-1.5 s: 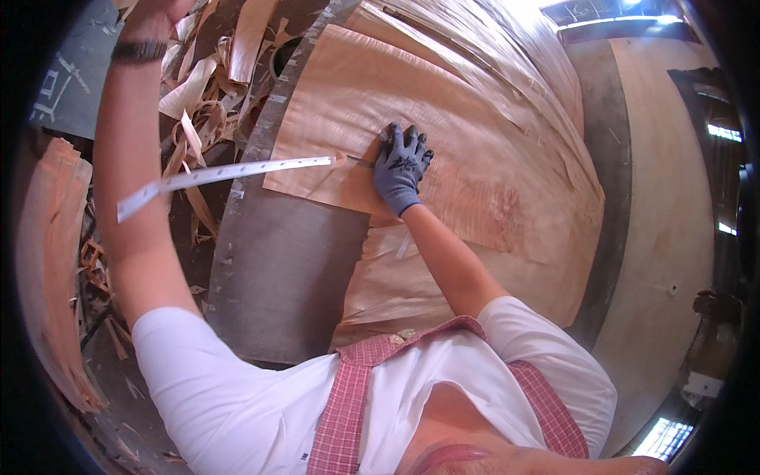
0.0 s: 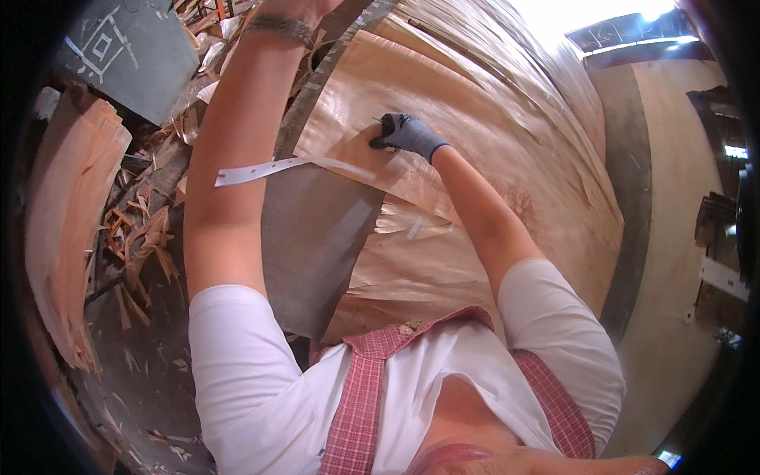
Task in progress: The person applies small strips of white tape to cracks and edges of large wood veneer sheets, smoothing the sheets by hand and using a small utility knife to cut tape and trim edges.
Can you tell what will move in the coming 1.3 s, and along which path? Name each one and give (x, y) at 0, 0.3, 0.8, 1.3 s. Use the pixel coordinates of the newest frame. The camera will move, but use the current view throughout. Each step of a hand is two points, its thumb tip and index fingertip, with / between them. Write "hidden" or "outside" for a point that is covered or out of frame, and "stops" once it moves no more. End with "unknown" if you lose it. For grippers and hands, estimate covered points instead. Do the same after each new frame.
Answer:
white tape strip: (261, 170) (227, 301) (315, 471) (276, 466)
small utility knife: (384, 122) (376, 112) (378, 151) (273, 259)
left hand: outside outside (238, 396)/(252, 375) (186, 409)/(192, 407)
right hand: (373, 148)/(386, 134) (372, 130)/(383, 130) (372, 155)/(378, 149) (263, 266)/(272, 255)

